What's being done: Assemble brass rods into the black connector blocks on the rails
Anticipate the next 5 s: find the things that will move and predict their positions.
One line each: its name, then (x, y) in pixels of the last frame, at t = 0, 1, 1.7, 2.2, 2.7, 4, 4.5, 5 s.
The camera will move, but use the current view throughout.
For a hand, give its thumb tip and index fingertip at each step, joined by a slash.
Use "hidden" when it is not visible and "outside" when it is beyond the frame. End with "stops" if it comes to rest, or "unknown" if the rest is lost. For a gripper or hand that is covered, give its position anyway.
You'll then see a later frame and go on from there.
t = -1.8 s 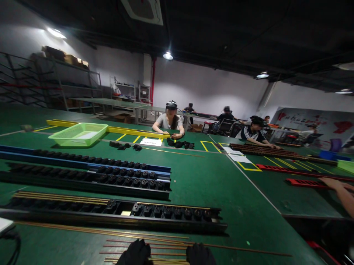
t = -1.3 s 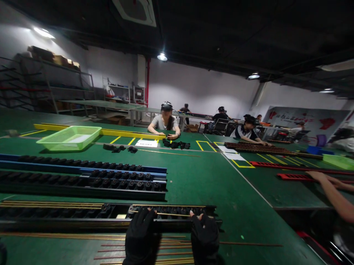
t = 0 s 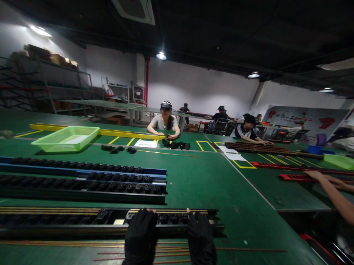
left hand: (150, 219)/(155, 213) (150, 222)/(157, 214) (149, 227)/(158, 213) (166, 214)/(166, 198) (168, 215)/(168, 200) unknown
right hand: (185, 219)/(191, 209) (185, 219)/(191, 210) (186, 226)/(186, 212) (189, 220)/(186, 213) (188, 218)/(190, 211) (172, 195)/(177, 187) (177, 188)/(179, 182) (175, 196)/(178, 190)

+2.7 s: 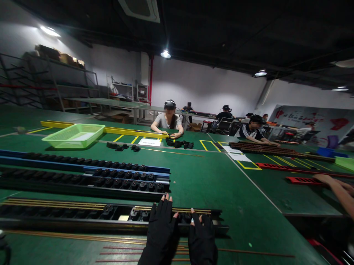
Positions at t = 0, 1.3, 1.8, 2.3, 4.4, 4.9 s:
right hand: (192, 218)/(193, 210) (176, 194)/(180, 186) (181, 187)/(183, 181) (179, 195)/(181, 189) unknown

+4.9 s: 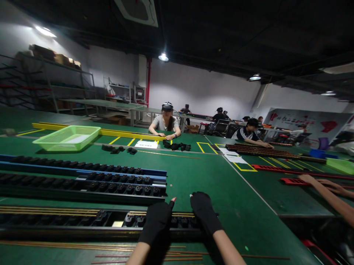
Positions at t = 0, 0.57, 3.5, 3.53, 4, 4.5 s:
left hand: (166, 209)/(173, 197) (166, 208)/(173, 197) (171, 201)/(168, 199) (171, 199)/(168, 196) (169, 206)/(171, 207) (167, 199)/(165, 204)

